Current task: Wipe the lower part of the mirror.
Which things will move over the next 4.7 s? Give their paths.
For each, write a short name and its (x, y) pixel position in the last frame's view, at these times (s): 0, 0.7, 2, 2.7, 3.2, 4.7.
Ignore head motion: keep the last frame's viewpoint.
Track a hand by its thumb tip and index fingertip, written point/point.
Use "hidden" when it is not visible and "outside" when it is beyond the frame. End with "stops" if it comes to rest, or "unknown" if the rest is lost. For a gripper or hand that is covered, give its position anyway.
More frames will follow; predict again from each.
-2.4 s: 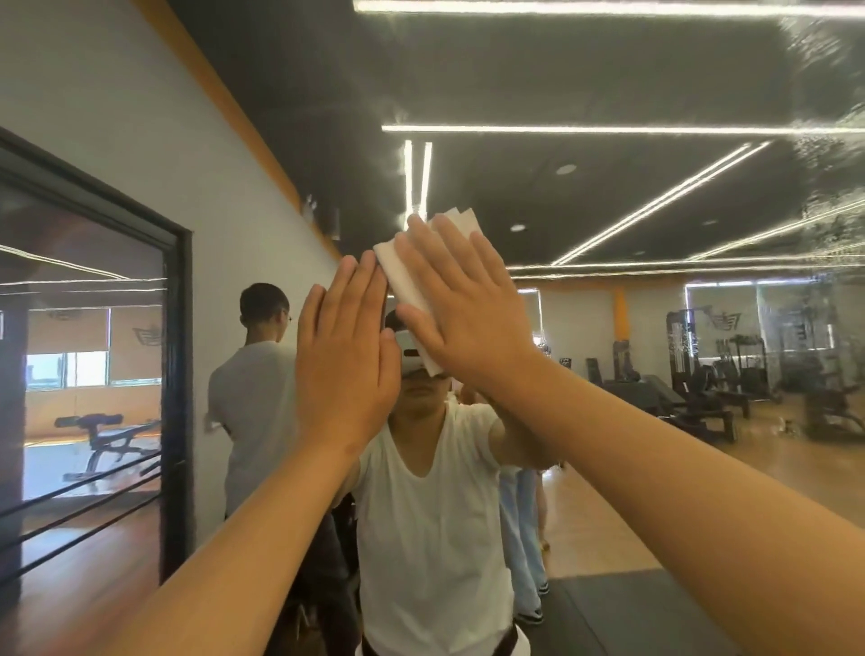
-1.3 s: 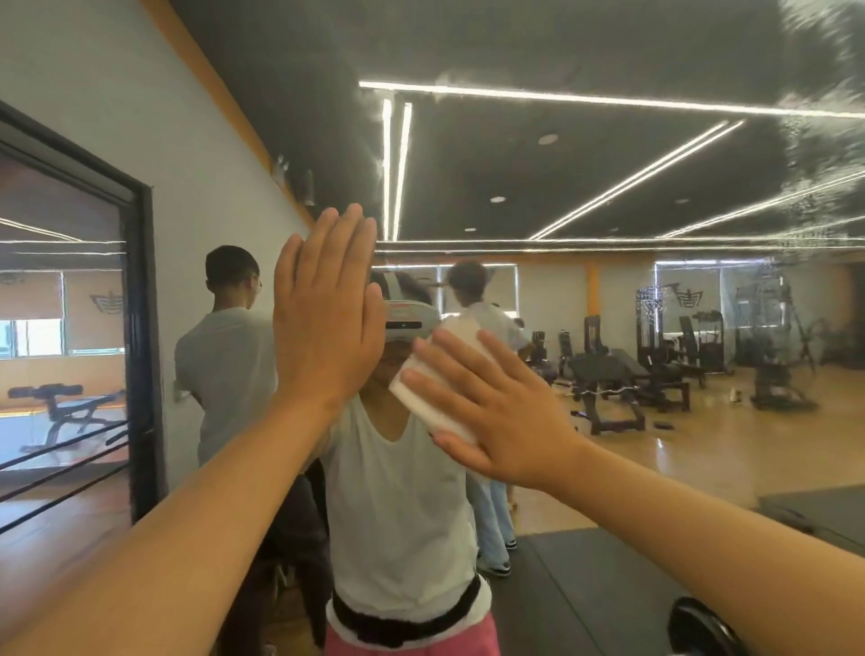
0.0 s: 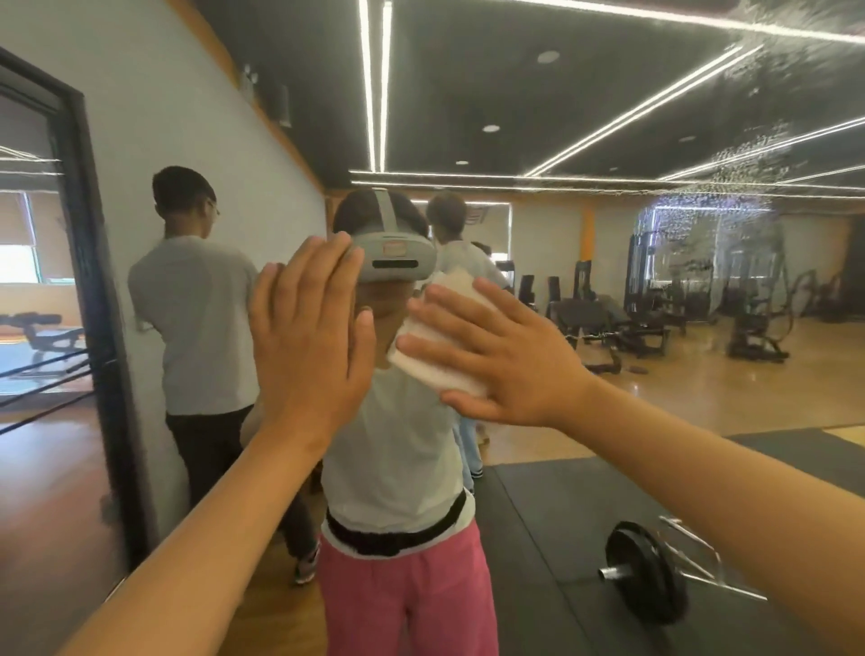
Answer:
folded white paper towel: (446, 335) (523, 191) (582, 310) (685, 127) (664, 325) (356, 399)
left hand: (358, 300)/(344, 242) (362, 300)/(345, 239) (369, 303)/(345, 242) (363, 307)/(342, 245) (369, 303)/(345, 244) (262, 473)/(230, 407)
right hand: (436, 376)/(403, 321) (467, 224)/(463, 147) (545, 348)/(524, 290) (651, 114)/(671, 46) (624, 328)/(658, 266) (310, 426)/(303, 363)

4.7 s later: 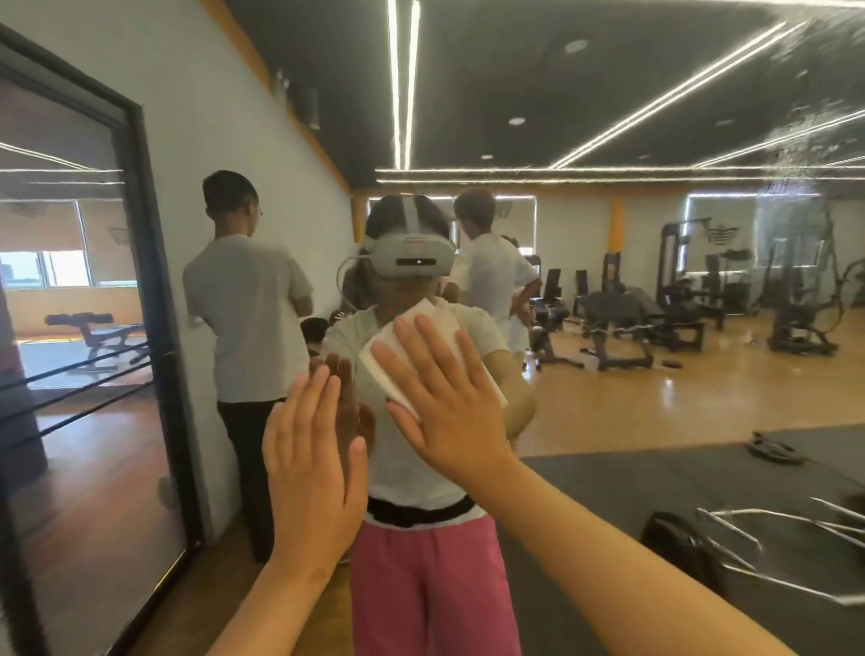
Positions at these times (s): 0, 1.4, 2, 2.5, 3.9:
folded white paper towel: (430, 365) (684, 391) (458, 451) (453, 457) (457, 445)
left hand: (356, 426)/(328, 369) (402, 438)/(384, 384) (405, 443)/(394, 390) (375, 494)/(362, 434) (373, 565)/(358, 506)
right hand: (391, 389)/(385, 333) (651, 390)/(692, 350) (417, 472)/(418, 421) (416, 473)/(416, 425) (414, 457)/(416, 401)

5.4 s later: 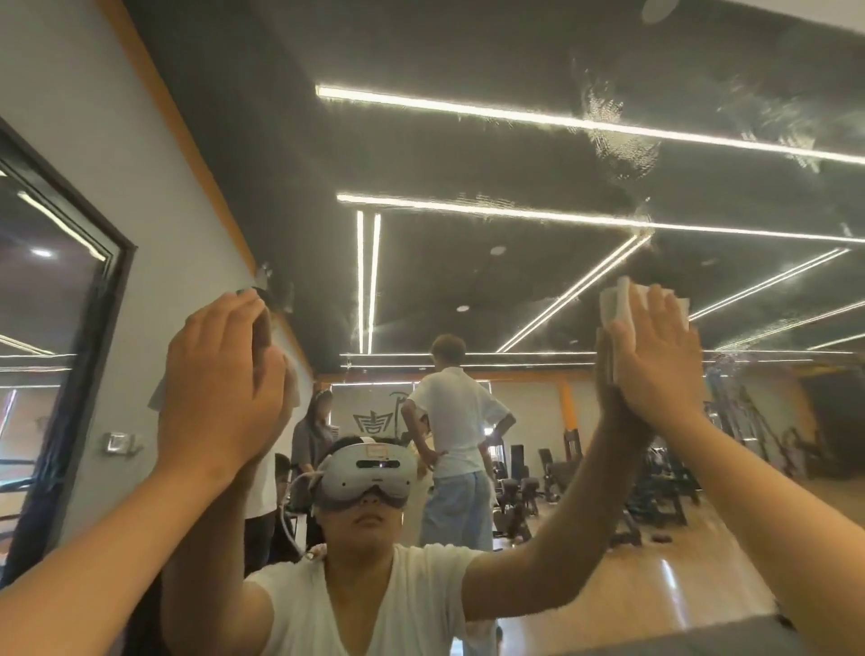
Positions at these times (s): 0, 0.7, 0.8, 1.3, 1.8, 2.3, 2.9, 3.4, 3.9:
folded white paper towel: (649, 331) (599, 304) (596, 293) (596, 497) (534, 305) (525, 367) (483, 382) (478, 338) (435, 502)
left hand: (272, 344)/(256, 306) (274, 344)/(259, 306) (277, 344)/(259, 305) (276, 345)/(258, 305) (273, 345)/(258, 305) (275, 345)/(259, 307) (270, 344)/(258, 305) (265, 353)/(266, 309) (254, 469)/(249, 400)
right hand: (624, 321)/(634, 290) (571, 293)/(579, 256) (569, 280)/(575, 244) (554, 509)/(554, 444) (500, 297)/(502, 254) (488, 371)/(489, 320) (450, 396)/(444, 345) (436, 334)/(441, 286) (386, 542)/(380, 465)

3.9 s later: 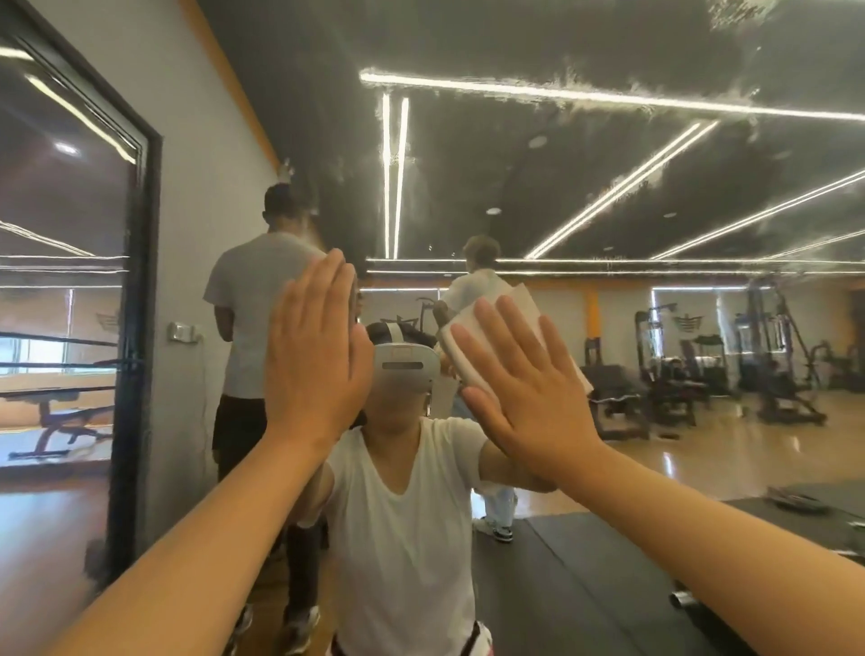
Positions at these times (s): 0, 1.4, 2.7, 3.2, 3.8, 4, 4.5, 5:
folded white paper towel: (511, 354) (425, 288) (377, 101) (538, 86) (715, 148) (679, 202) (415, 239) (347, 315)
left hand: (358, 318)/(343, 261) (296, 322)/(289, 268) (299, 317)/(291, 269) (321, 271)/(301, 237) (358, 268)/(344, 224) (359, 268)/(343, 226) (302, 360)/(276, 299) (304, 357)/(285, 300)
right hand: (468, 385)/(460, 324) (389, 323)/(373, 268) (336, 104)/(332, 52) (506, 79)/(508, 35) (694, 126)/(712, 99) (653, 181)/(669, 146) (369, 240)/(382, 183) (308, 345)/(308, 281)

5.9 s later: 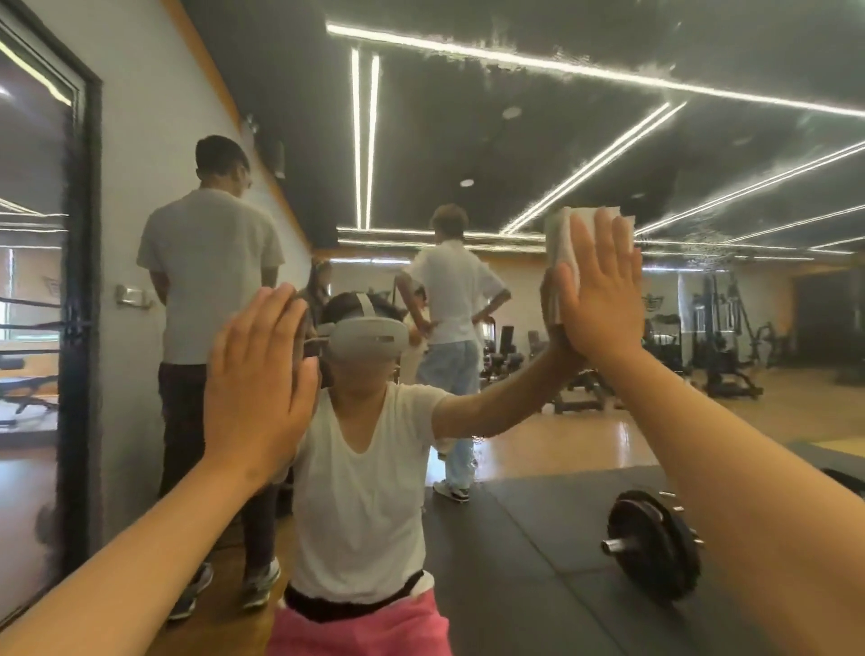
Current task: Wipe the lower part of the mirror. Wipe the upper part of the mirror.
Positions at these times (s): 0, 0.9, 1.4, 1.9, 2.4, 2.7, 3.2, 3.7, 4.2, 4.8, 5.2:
folded white paper towel: (592, 266) (631, 457) (598, 351) (569, 436) (530, 403) (523, 324) (489, 523) (460, 302) (413, 462) (377, 379) (359, 341)
left hand: (311, 352)/(292, 296) (310, 355)/(296, 300) (310, 355)/(293, 299) (313, 354)/(295, 299) (309, 353)/(294, 298) (310, 354)/(295, 299) (310, 353)/(295, 298) (310, 356)/(295, 300) (246, 446)/(222, 384) (243, 458)/(216, 396) (244, 460)/(219, 397)
right hand: (567, 261)/(582, 217) (605, 456)/(626, 410) (569, 347)/(591, 301) (542, 441)/(554, 391) (503, 399)/(512, 350) (490, 323)/(507, 274) (454, 541)/(456, 483) (427, 305)/(436, 258) (373, 486)/(374, 429) (356, 414)/(326, 366) (324, 364)/(326, 309)

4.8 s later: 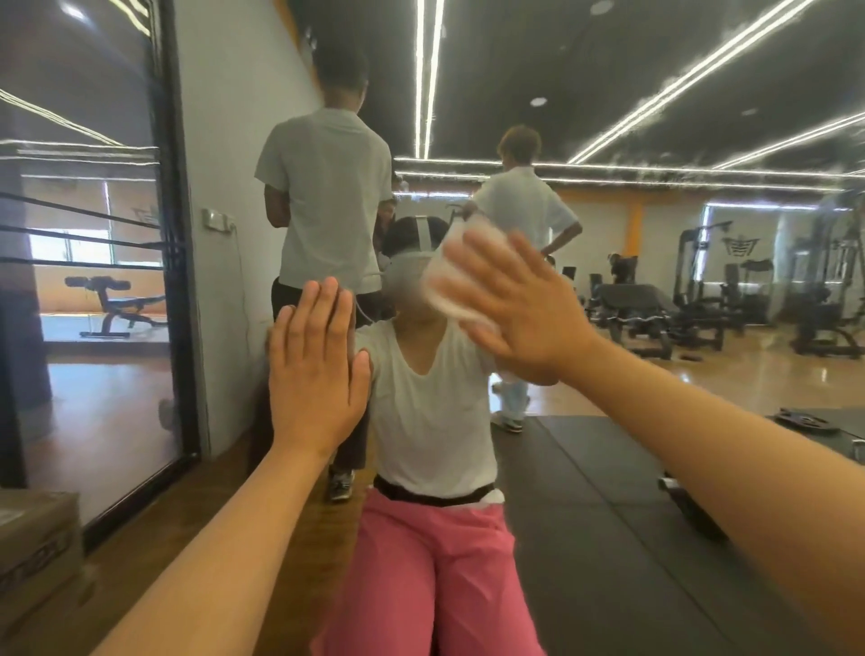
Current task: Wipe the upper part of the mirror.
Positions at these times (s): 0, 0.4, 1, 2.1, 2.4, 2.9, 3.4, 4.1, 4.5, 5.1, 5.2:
folded white paper towel: (484, 277) (467, 238) (432, 428) (371, 338) (372, 347) (364, 468) (426, 465) (715, 474) (714, 476) (677, 584) (669, 598)
left hand: (359, 344)/(336, 284) (359, 346)/(338, 285) (323, 387)/(309, 328) (321, 390)/(305, 330) (295, 400)/(272, 340) (289, 443)/(262, 388) (290, 445)/(262, 388) (419, 484)/(414, 425) stops
right hand: (461, 311)/(434, 262) (433, 259)/(436, 204) (414, 463)/(384, 423) (341, 375)/(322, 323) (342, 384)/(326, 332) (335, 504)/(315, 455) (404, 489)/(388, 444) (679, 481)/(700, 434) (679, 472)/(722, 441) (649, 582)/(694, 553) (642, 599)/(686, 570)

